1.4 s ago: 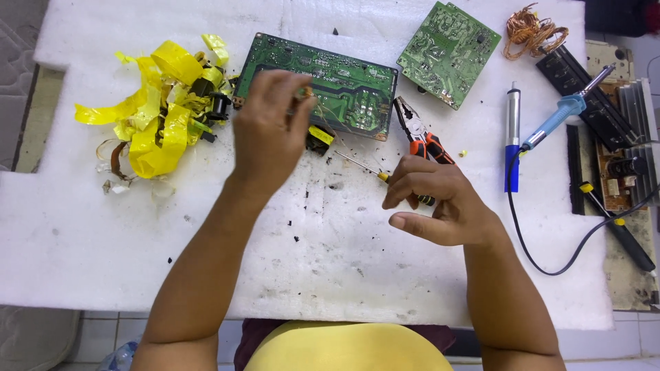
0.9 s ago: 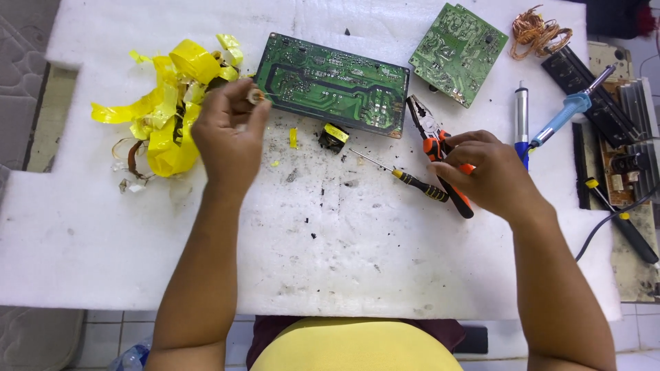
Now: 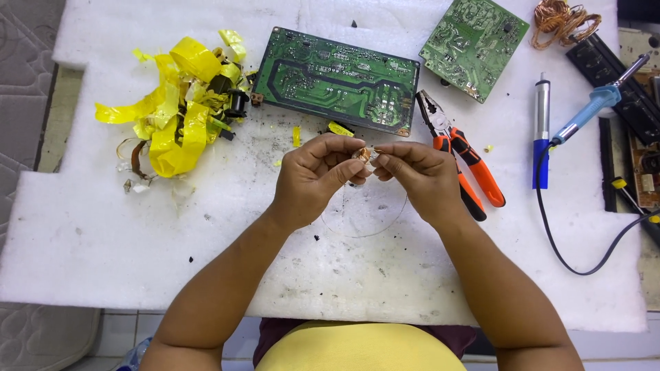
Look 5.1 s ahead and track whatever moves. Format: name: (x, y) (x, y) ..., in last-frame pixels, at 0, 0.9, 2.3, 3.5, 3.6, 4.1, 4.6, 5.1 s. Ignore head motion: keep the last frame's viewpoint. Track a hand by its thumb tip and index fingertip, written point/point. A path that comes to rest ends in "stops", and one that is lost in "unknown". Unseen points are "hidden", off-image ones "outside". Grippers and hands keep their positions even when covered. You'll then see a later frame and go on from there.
small copper wire coil bobbin: (363, 156) (364, 160) hidden (216, 76) (215, 77) (172, 76) (139, 74) (364, 165)
left hand: (360, 165)/(364, 148) (365, 171)/(365, 147) (372, 176)/(379, 163) (222, 81)/(211, 68) (221, 82)/(211, 70) (162, 78)/(167, 69) (129, 83)/(132, 67) (361, 177)/(359, 148)
right hand: (383, 162)/(377, 150) (375, 171)/(371, 167) (373, 182)/(377, 179) (518, 130)/(519, 174) (522, 121)/(518, 165) (512, 96)/(503, 130) (476, 117)/(485, 130) (377, 177)/(377, 163)

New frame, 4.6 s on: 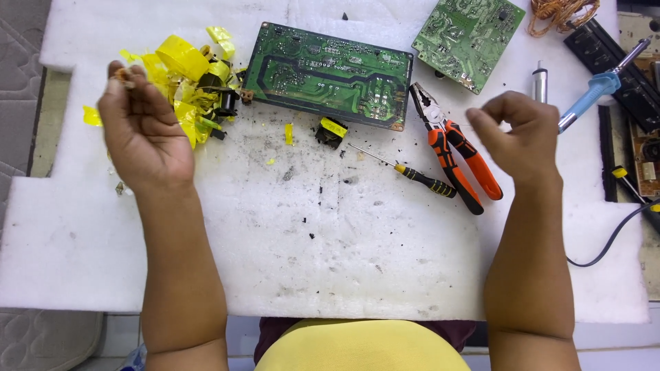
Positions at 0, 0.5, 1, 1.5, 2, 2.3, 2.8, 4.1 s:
small copper wire coil bobbin: (124, 76) (356, 162) (363, 176) (359, 164) (361, 161) (358, 163) (264, 98) (352, 159)
left hand: (114, 86)/(117, 69) (354, 175)/(351, 145) (365, 188)/(365, 160) (357, 174)/(358, 150) (356, 172)/(360, 151) (360, 171)/(358, 153) (268, 109)/(257, 89) (350, 169)/(353, 148)
right hand: (471, 110)/(480, 123) (371, 174)/(370, 160) (377, 167)/(368, 165) (368, 168)/(363, 163) (373, 160)/(367, 157) (366, 170)/(362, 169) (518, 166)/(463, 195) (378, 163)/(375, 155)

